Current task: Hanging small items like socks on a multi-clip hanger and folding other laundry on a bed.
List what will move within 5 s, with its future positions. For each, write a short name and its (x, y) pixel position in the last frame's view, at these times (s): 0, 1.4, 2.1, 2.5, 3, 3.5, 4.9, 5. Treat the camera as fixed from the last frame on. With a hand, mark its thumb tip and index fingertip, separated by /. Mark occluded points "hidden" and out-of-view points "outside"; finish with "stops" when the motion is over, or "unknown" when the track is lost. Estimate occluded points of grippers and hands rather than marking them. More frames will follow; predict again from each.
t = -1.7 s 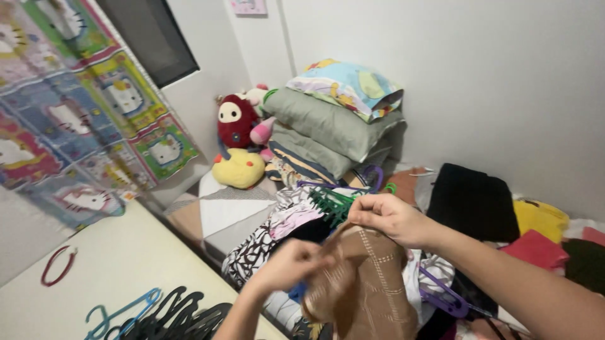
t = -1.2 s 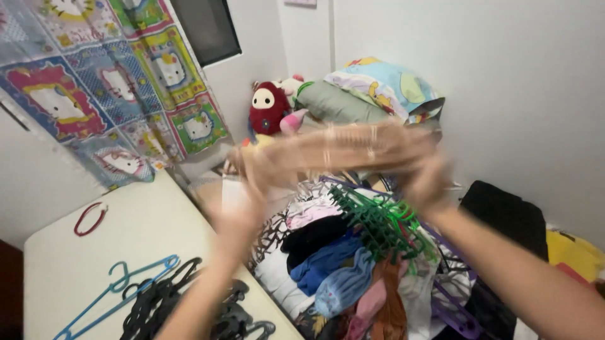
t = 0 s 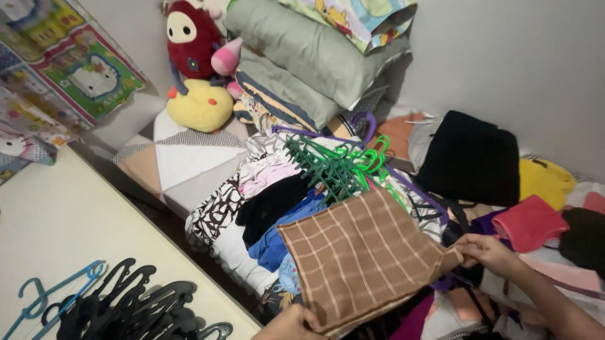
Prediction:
brown checked handkerchief: (359, 260) (353, 224) (369, 210) (347, 197) (324, 262) (320, 260) (354, 261) (354, 263)
left hand: (321, 339)/(314, 337) (284, 221)/(280, 228) (275, 207)/(276, 208) (251, 185)/(249, 185) (256, 276)/(259, 265) (263, 261)/(267, 249) (373, 240)/(380, 216) (373, 237)/(378, 216)
right hand: (459, 246)/(453, 250) (424, 190)/(419, 185) (468, 176)/(462, 177) (454, 181)/(451, 181) (392, 282)/(389, 277) (377, 242)/(380, 246) (397, 275)/(383, 271) (376, 280)/(376, 274)

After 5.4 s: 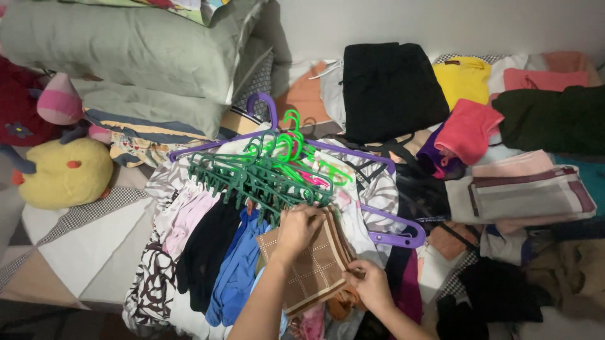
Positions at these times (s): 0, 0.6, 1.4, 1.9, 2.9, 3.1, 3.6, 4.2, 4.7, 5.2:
brown checked handkerchief: (310, 264) (317, 260) (319, 259) (326, 234) (285, 269) (289, 265) (383, 230) (569, 178) (559, 181) (565, 187)
left hand: (323, 217)/(321, 215) (333, 216)/(327, 214) (335, 216)/(322, 216) (302, 203)/(300, 205) (256, 261)/(253, 252) (263, 254)/(256, 254) (338, 225)/(331, 220) (506, 174)/(501, 163) (541, 196)/(529, 167) (368, 208)/(354, 188)
right hand: (344, 274)/(350, 267) (358, 268)/(362, 269) (354, 267)/(358, 265) (370, 234)/(368, 222) (320, 234)/(324, 231) (323, 230)/(330, 230) (409, 203)/(411, 195) (531, 184)/(549, 158) (529, 182)/(562, 156) (367, 194)/(360, 186)

